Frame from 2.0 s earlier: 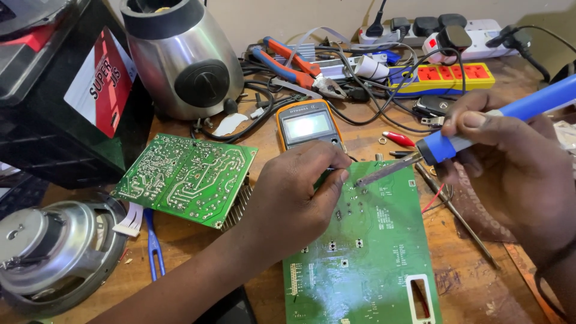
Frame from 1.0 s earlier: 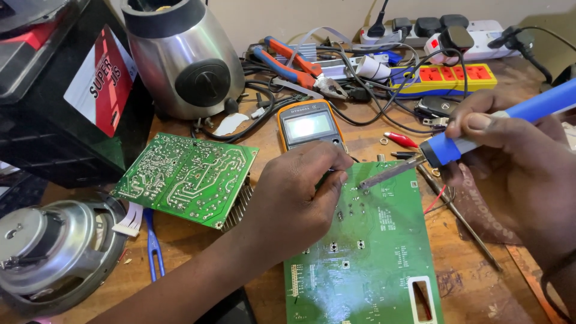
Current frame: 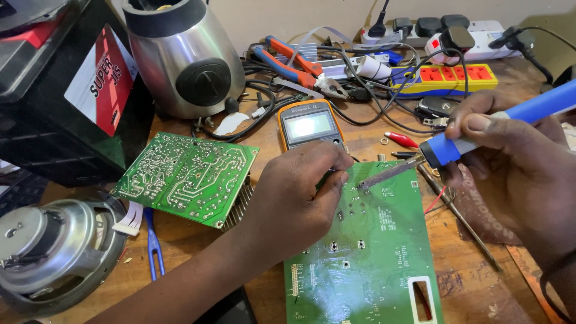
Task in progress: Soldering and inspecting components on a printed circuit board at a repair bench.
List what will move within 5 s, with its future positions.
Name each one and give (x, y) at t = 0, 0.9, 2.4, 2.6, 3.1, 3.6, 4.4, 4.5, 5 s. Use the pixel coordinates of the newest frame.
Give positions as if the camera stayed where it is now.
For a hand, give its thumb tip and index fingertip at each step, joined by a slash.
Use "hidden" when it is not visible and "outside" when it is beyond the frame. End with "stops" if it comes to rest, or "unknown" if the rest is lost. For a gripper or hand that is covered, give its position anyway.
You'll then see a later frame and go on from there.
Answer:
large green circuit board with rectangular cutout: (362, 251) (362, 251) (362, 251) (362, 251) (362, 251) (362, 251) (353, 198) (352, 208) (364, 228)
blue-handled soldering iron: (479, 135) (471, 135) hidden hidden hidden outside stops
thin solder wire: (351, 179) (344, 173) (256, 205) (258, 213) hidden hidden hidden hidden hidden
left hand: (338, 175)/(342, 175) (330, 170)/(339, 164) (243, 182)/(261, 174) (256, 194)/(262, 179) (271, 221)/(281, 199) (277, 235)/(283, 222) (270, 225)/(264, 182) (270, 223)/(269, 186) (279, 225)/(289, 195)

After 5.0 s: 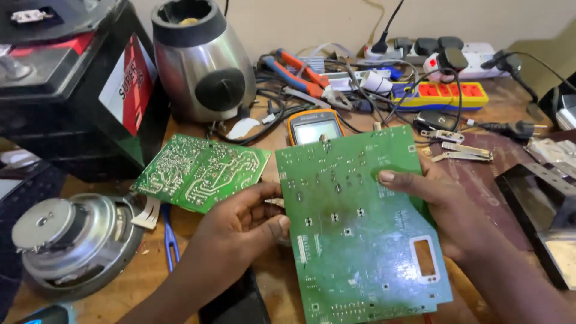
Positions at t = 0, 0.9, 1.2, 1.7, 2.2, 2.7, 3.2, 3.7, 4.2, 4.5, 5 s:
large green circuit board with rectangular cutout: (362, 229) (393, 205) (323, 208) (336, 214) stops
left hand: (288, 221)/(296, 195) (394, 201)/(360, 133) (337, 174)/(359, 137) (291, 182)/(310, 155) (306, 177)/(308, 154) (305, 178)/(275, 149) (311, 180)/(270, 149) (292, 183)/(298, 173) (296, 188)/(306, 162) (303, 189)/(279, 147) (303, 188)/(279, 147)
right hand: (383, 180)/(373, 152) (454, 156)/(376, 138) (387, 204)/(359, 154) (403, 155)/(402, 126) (394, 160)/(377, 153) (388, 164)/(378, 146) (390, 163)/(375, 147) (395, 160)/(377, 148) (397, 160)/(382, 144) (396, 160)/(381, 142) (394, 157)/(379, 148)

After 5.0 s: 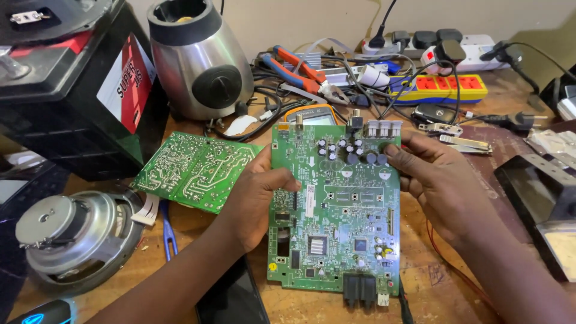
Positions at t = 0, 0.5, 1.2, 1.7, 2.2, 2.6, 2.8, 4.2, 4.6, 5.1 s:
large green circuit board with rectangular cutout: (335, 209) (357, 212) (354, 192) (361, 184) (374, 182) (348, 216) (339, 222) (355, 207) (374, 217) (367, 197)
left hand: (298, 181)/(276, 142) (298, 156)/(314, 152) (328, 205)/(338, 179) (316, 180)/(316, 156) (322, 197)/(334, 220) (318, 163)/(343, 179) (329, 182)/(333, 173) (317, 184)/(329, 178) (317, 181)/(333, 172) (315, 182)/(326, 168)
right hand: (389, 149)/(375, 141) (398, 150)/(391, 135) (406, 143)/(414, 125) (438, 133)/(431, 109) (409, 151)/(417, 103) (393, 159)/(389, 125) (376, 162)/(369, 137) (405, 152)/(394, 138) (408, 129)/(397, 143) (396, 139)/(389, 127)

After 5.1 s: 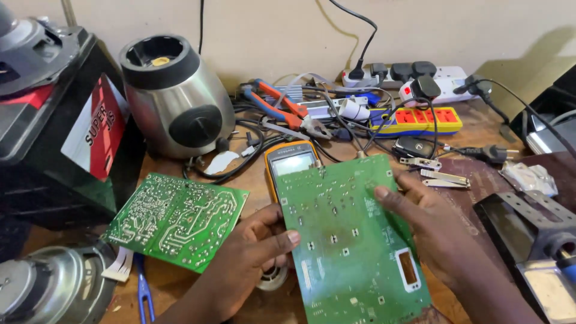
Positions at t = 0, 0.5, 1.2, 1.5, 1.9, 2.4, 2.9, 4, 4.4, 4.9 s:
large green circuit board with rectangular cutout: (351, 248) (355, 246) (353, 253) (349, 260) (351, 260) (351, 262) (350, 263) (351, 266) (349, 267) (355, 277)
left hand: (298, 235)/(309, 215) (291, 220)/(302, 196) (293, 233)/(302, 207) (295, 229)/(306, 210) (295, 231)/(307, 210) (300, 235)/(311, 220) (299, 235)/(313, 215) (298, 237)/(312, 214) (297, 239)/(308, 214) (304, 246)/(315, 217)
right hand: (378, 190)/(370, 169) (392, 209)/(375, 171) (377, 213)/(370, 175) (371, 206)/(359, 195) (372, 207)/(361, 198) (372, 207)/(363, 199) (371, 208)/(357, 197) (367, 219)/(350, 207) (370, 218)/(353, 202) (368, 222)/(358, 210)

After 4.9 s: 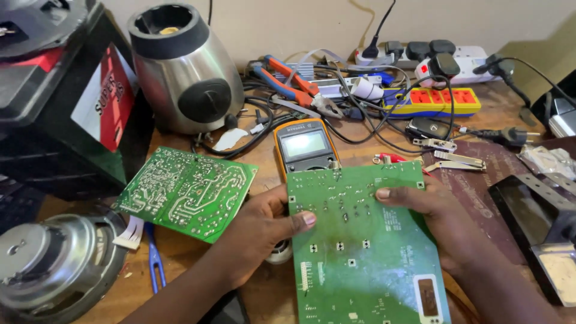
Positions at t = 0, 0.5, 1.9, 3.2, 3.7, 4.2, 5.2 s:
large green circuit board with rectangular cutout: (364, 252) (364, 253) (355, 244) (358, 217) (357, 217) (359, 214) (361, 214)
left hand: (315, 218)/(326, 192) (300, 195)/(318, 175) (298, 180)/(302, 150) (310, 199)/(312, 165) (316, 207)/(326, 173) (316, 209)/(326, 177) (318, 220)/(323, 183)
right hand: (380, 199)/(369, 187) (394, 167)/(372, 175) (399, 195)/(353, 193) (401, 162)/(392, 146) (416, 162)/(424, 141) (388, 187)/(423, 139) (422, 176)/(420, 139)

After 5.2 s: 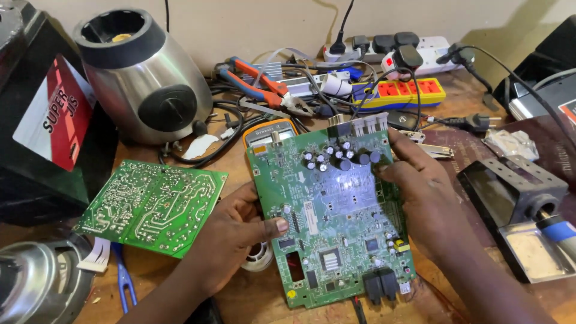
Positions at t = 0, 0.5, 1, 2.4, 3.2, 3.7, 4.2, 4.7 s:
large green circuit board with rectangular cutout: (331, 212) (329, 213) (330, 216) (331, 216) (332, 215) (329, 214) (326, 217) (323, 225)
left hand: (287, 223)/(292, 185) (287, 224)/(291, 185) (285, 226)/(292, 191) (286, 224)/(293, 192) (287, 223)/(293, 188) (285, 210)/(294, 184) (284, 209)/(294, 185) (285, 217)/(294, 185)
right hand: (387, 170)/(384, 132) (389, 154)/(388, 127) (386, 155)/(393, 128) (363, 186)/(381, 127) (356, 180)/(359, 132) (353, 180)/(360, 129) (353, 185)/(371, 134) (460, 189)/(448, 171)

